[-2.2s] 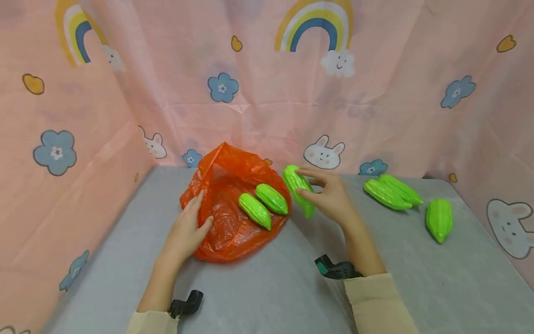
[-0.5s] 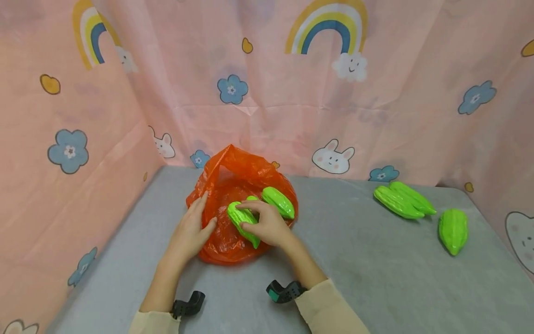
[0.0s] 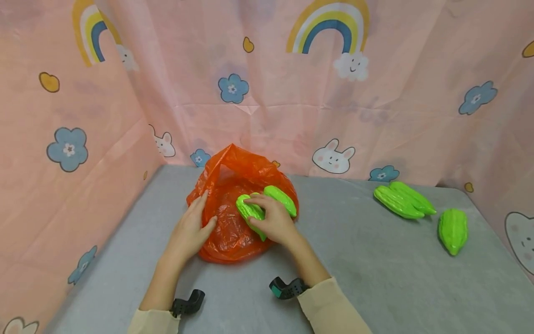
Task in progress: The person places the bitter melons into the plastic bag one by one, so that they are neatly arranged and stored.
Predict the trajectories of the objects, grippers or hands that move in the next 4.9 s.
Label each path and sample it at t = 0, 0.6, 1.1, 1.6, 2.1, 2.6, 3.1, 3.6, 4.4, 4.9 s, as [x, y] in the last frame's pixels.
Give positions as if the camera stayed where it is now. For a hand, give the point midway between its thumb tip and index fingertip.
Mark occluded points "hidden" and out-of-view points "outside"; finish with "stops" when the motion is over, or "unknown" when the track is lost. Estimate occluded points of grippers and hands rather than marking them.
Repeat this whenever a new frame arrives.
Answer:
right hand: [254, 210] [251, 216] [252, 216] [261, 207] [286, 199] [310, 190] [338, 188] [364, 190] [399, 185] [395, 191]

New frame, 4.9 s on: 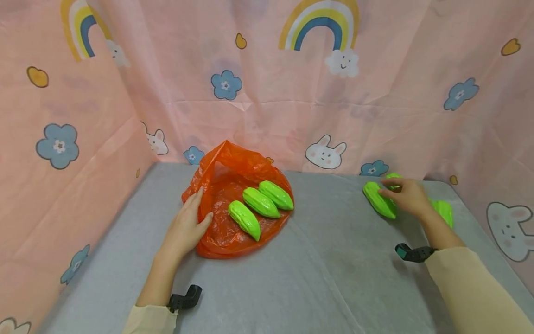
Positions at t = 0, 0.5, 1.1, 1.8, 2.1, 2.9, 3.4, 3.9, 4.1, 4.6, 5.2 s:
green bitter melon: [380, 199] [380, 200] [375, 201] [371, 204] [367, 204] [328, 193] [310, 192] [286, 194] [275, 195] [252, 204] [234, 220]
right hand: [385, 185] [382, 187] [376, 190] [377, 190] [372, 192] [335, 180] [316, 180] [294, 183] [283, 184] [259, 192] [240, 208]

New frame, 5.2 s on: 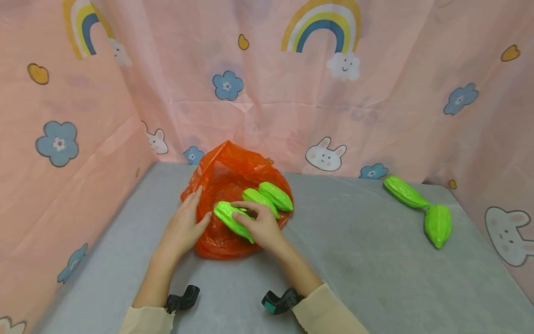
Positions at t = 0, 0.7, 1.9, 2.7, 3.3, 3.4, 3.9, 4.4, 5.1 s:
right hand: [239, 209] [240, 211] [237, 219] [237, 218] [253, 201] [255, 199] [276, 192] [320, 183] [361, 194]

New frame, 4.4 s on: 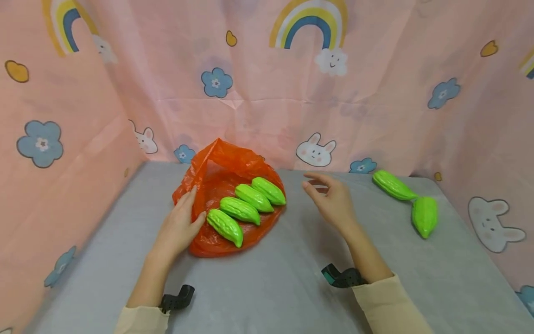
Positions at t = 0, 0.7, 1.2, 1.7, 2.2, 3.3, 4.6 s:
plump green bitter melon: [425, 215] [425, 215] [425, 215] [424, 214] [424, 213] [424, 214] [391, 204]
right hand: [310, 179] [351, 188] [377, 185] [409, 184] [427, 189] [432, 203] [397, 194]

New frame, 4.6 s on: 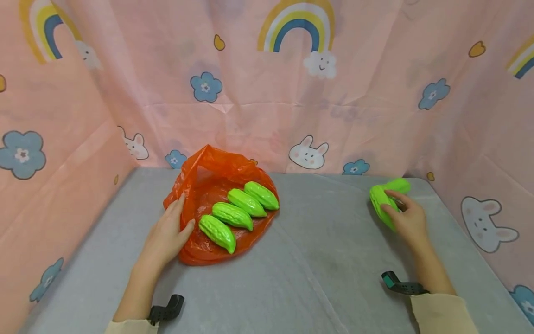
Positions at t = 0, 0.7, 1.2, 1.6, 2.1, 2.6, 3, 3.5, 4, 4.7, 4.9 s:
plump green bitter melon: [385, 206] [357, 205] [324, 201] [293, 194] [263, 192] [237, 200] [222, 209] [222, 214] stops
right hand: [390, 195] [360, 196] [327, 195] [297, 188] [267, 187] [240, 197] [225, 207] [223, 212] [230, 209] [280, 193] [297, 190]

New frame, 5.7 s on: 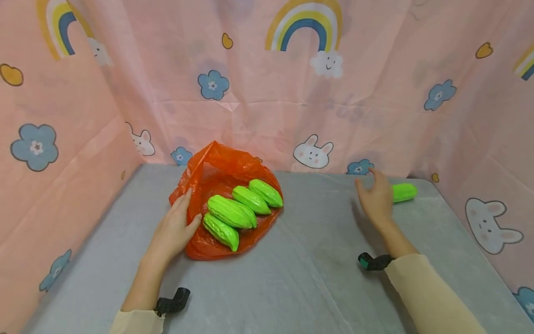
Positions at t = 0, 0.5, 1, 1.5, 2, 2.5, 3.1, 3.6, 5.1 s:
green bitter melon: [400, 193] [397, 192] [395, 192] [393, 192] [387, 190] [365, 178] [319, 176] [283, 178] [245, 196]
right hand: [369, 173] [394, 172] [408, 177] [405, 181] [399, 178] [376, 167] [329, 162] [292, 165] [246, 189]

